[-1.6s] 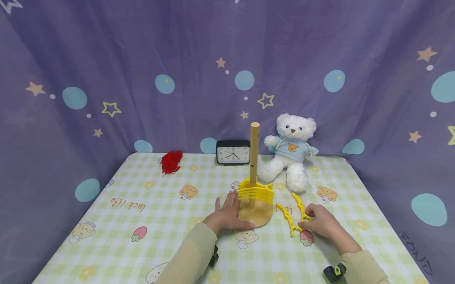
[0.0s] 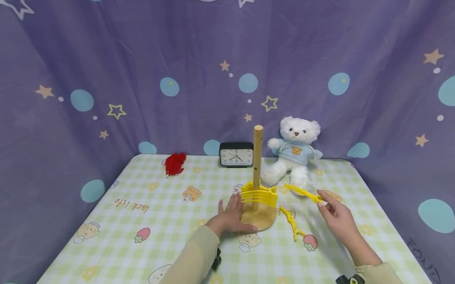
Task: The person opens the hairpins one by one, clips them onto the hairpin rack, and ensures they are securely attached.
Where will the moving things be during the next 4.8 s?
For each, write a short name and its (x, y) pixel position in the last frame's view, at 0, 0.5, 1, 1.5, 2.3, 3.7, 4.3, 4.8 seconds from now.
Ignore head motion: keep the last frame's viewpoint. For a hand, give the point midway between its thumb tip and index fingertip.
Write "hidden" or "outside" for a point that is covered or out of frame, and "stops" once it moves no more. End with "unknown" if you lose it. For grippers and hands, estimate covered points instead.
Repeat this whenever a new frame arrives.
yellow plastic hairpin: (304, 192) (296, 187) (278, 183) (261, 183) (259, 187) stops
right hand: (311, 197) (306, 191) (283, 186) (266, 185) (264, 190) (287, 212) (288, 228) (288, 234)

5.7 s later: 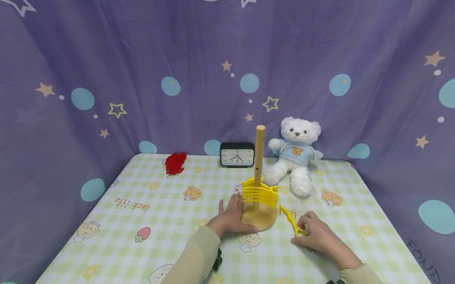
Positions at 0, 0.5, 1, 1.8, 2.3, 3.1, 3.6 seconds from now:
yellow plastic hairpin: (292, 220) (293, 212) (296, 196) (287, 181) (267, 179) (262, 184) (262, 184)
right hand: (290, 236) (292, 223) (297, 201) (296, 187) (273, 183) (265, 187) (266, 188)

